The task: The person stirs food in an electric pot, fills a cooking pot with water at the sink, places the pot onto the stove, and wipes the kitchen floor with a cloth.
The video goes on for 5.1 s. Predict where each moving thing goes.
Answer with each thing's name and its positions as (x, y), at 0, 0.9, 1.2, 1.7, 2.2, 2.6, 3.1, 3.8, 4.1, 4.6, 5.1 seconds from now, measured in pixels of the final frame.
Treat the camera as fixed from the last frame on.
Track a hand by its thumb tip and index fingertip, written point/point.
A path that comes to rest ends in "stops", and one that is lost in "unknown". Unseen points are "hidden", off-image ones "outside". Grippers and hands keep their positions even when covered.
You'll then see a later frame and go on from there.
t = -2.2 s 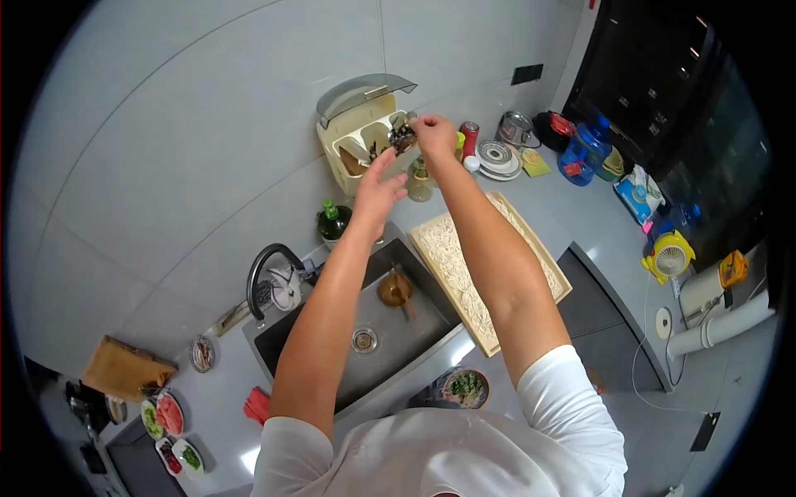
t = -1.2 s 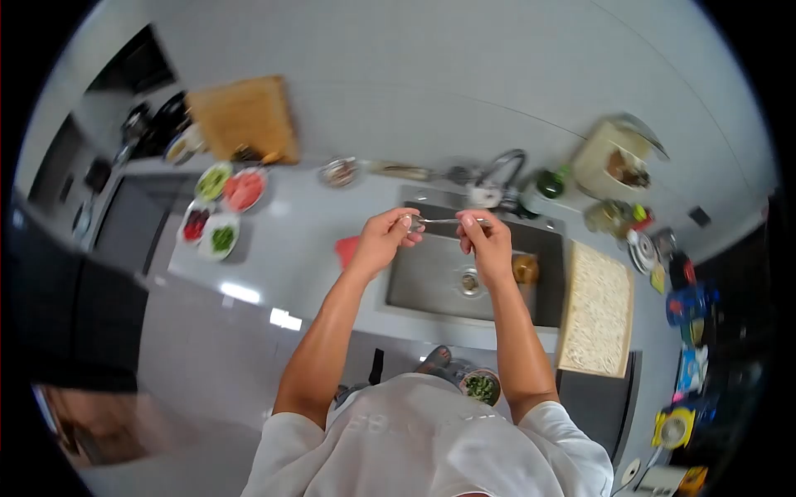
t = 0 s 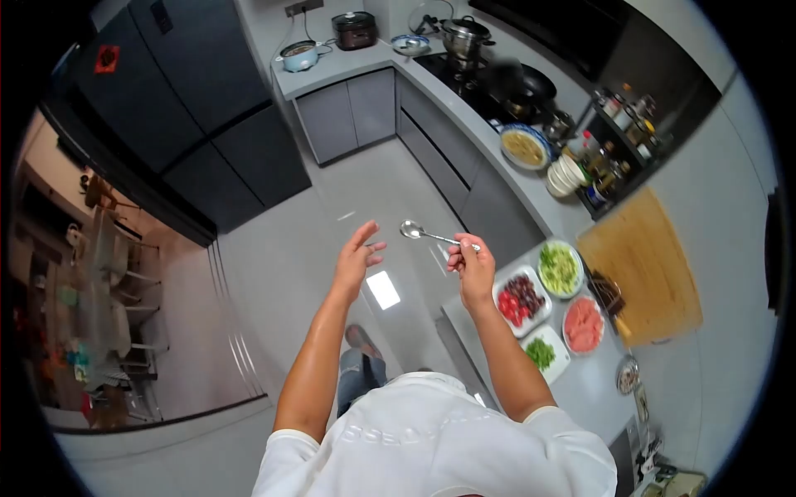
small metal spoon: (435, 236) (335, 55) (322, 39) (309, 34) (308, 40) (304, 37) (313, 42) (329, 38) (324, 34) (317, 32) (314, 36)
light blue electric pot: (300, 56) (300, 56) (300, 56) (300, 56) (300, 56) (300, 56) (301, 56) (319, 52) stops
left hand: (370, 249)/(373, 223) (308, 70)/(310, 64) (304, 55)/(304, 53) (294, 48)/(293, 46) (285, 50)/(284, 49) (279, 55)/(276, 56) (278, 60)/(276, 62) (295, 52)/(295, 53) stops
right hand: (466, 240)/(456, 237) (348, 52)/(346, 55) (332, 35)/(331, 38) (316, 30)/(314, 33) (309, 38)/(311, 40) (307, 33)/(308, 35) (316, 37)/(315, 40) (332, 35)/(331, 37) (326, 31)/(328, 33) (320, 28)/(320, 32) (314, 35)/(315, 36)

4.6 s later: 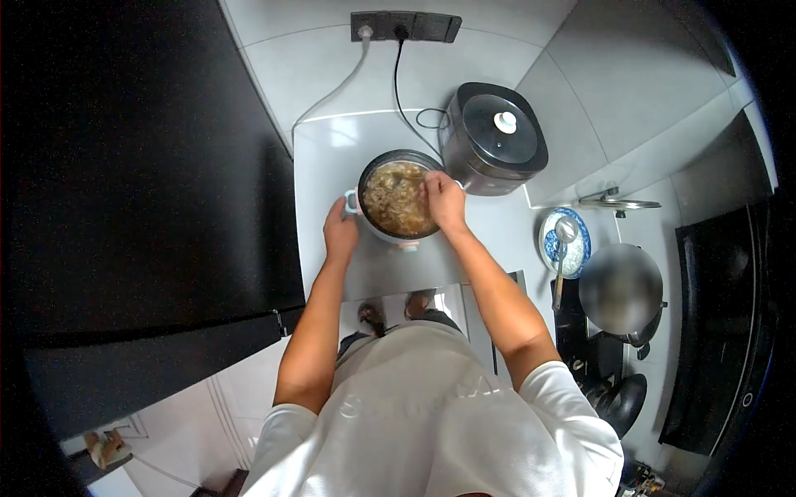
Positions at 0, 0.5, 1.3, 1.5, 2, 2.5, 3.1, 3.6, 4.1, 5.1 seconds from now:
small metal spoon: (418, 181) (405, 191) (436, 205) (425, 214) (437, 187) (414, 197) (434, 209) (440, 183) (421, 215) (402, 194)
right hand: (429, 175)/(425, 179) (409, 192)/(408, 188) (444, 203)/(446, 207) (435, 205)/(431, 214) (444, 186)/(443, 183) (431, 191)/(424, 198) (441, 207)/(442, 208) (449, 187)/(447, 184) (430, 213)/(426, 217) (403, 194)/(403, 191)

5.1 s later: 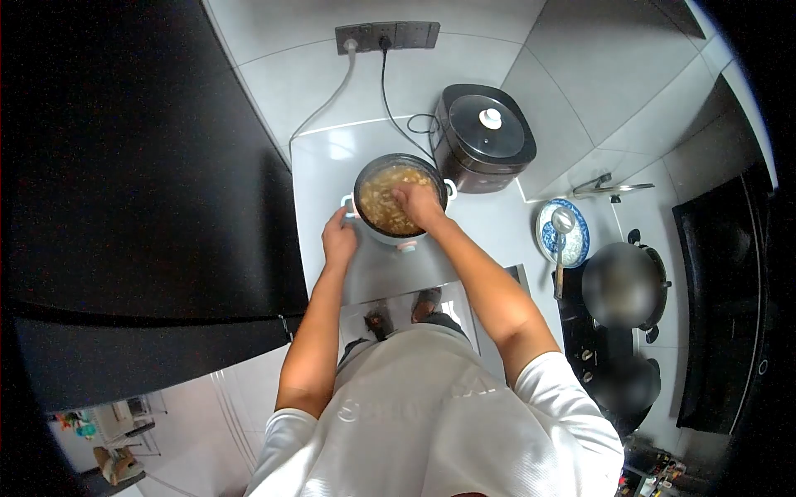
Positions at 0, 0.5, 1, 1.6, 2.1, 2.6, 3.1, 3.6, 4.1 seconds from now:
small metal spoon: (396, 193) (430, 191) (432, 199) (461, 202) (557, 244) stops
left hand: (347, 224)/(343, 208) (353, 222)/(352, 206) (360, 217)/(363, 205) (437, 238)/(443, 229) (544, 259)/(549, 252) (515, 262)/(519, 250) (451, 213)/(450, 198) (387, 114)/(387, 100) (373, 97)/(371, 83)
right hand: (396, 192)/(396, 190) (446, 193)/(443, 192) (447, 204)/(444, 198) (487, 222)/(483, 213) (564, 259)/(561, 252) (547, 256)/(554, 251) (482, 206)/(479, 196) (408, 81)/(412, 76) (388, 68)/(397, 57)

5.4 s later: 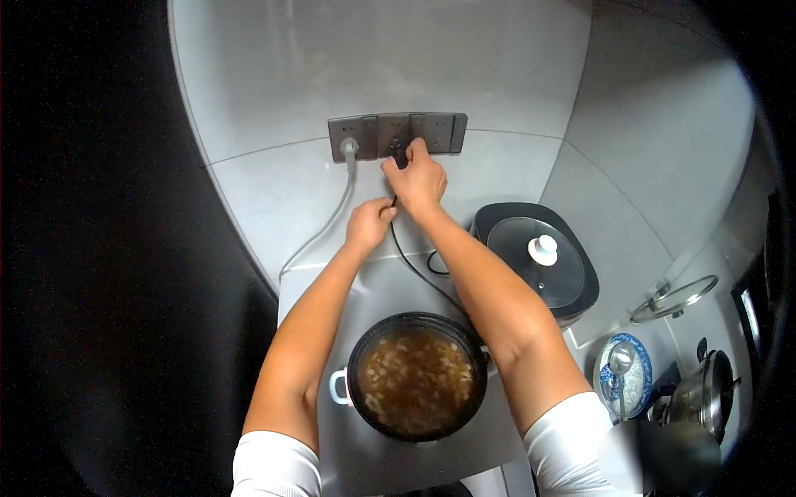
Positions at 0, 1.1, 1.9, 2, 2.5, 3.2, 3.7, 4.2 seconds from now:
black power plug with cord: (399, 155) (479, 284) (479, 284) (479, 284) (479, 284) hidden hidden hidden
glass lid with white knob: (539, 258) (539, 258) (539, 258) (539, 258) (539, 258) (530, 266) (420, 365) (418, 375)
left hand: (395, 213)/(394, 206) (370, 461)/(377, 441) (414, 471)/(425, 446) (413, 474)/(424, 449) (442, 426)/(457, 397) (392, 377)/(398, 342) (324, 385)/(328, 361) (328, 385)/(336, 359)
right hand: (391, 160)/(409, 158) (445, 451)/(450, 449) (424, 454)/(445, 450) (422, 454)/(445, 450) (548, 347)/(552, 339) (535, 253)/(534, 239) (417, 358)/(410, 336) (417, 374)/(412, 353)

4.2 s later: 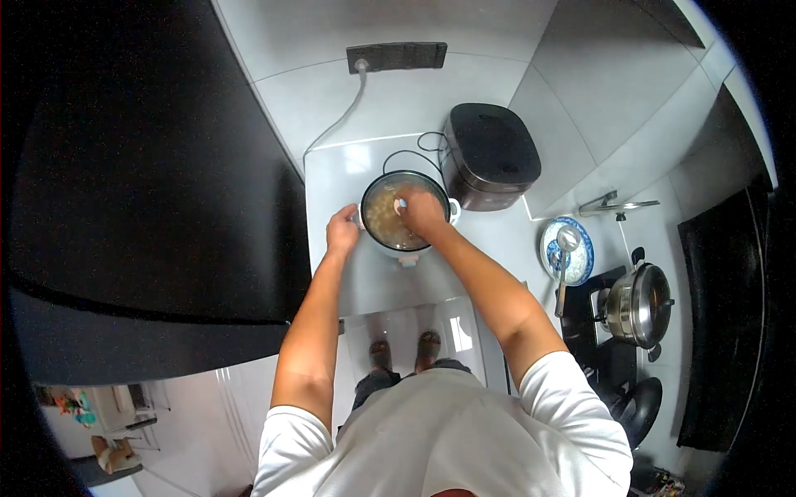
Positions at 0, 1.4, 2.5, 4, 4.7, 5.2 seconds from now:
glass lid with white knob: (404, 210) (535, 263) (535, 263) (535, 263) (535, 263) hidden
domed steel lid: (652, 306) (655, 307) (650, 415) (634, 422) stops
steel cooking pot with black handles: (628, 308) (628, 308) (628, 308) (637, 303) (651, 350) outside
left hand: (348, 223)/(352, 207) (631, 300)/(639, 293) (649, 400)/(656, 400) (648, 266)/(654, 259) (674, 296)/(675, 286) (630, 492)/(638, 484)
right hand: (404, 210)/(401, 198) (669, 301)/(674, 297) (667, 420)/(670, 418) (660, 352)/(665, 355) (660, 412)/(661, 413) outside

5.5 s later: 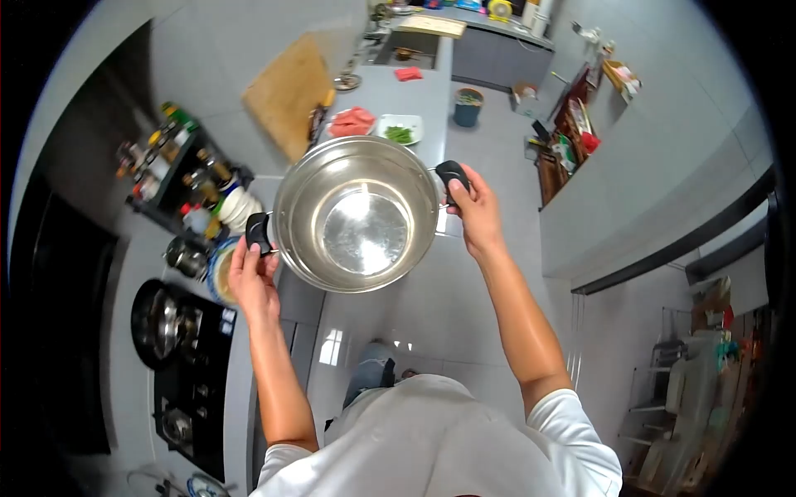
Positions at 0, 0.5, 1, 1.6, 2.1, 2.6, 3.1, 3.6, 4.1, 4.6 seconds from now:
steel cooking pot with black handles: (356, 215) (483, 104) (494, 64) (446, 34) (410, 33) (402, 35) (405, 44) (401, 52) (399, 67) (399, 64)
left hand: (254, 246)/(246, 235) (415, 108)/(408, 103) (444, 63)/(447, 68) (415, 45)/(417, 49) (399, 49)/(400, 53) (402, 48)/(403, 53) (400, 58)/(400, 62) (396, 62)/(393, 65) (395, 61)/(387, 59) (397, 62)/(387, 59)
right hand: (452, 182)/(455, 166) (543, 107)/(544, 105) (525, 64)/(523, 62) (462, 27)/(460, 27) (407, 25)/(403, 26) (391, 30)/(387, 29) (401, 39)/(398, 40) (404, 51)/(399, 51) (408, 56)/(405, 56) (414, 55)/(409, 55)

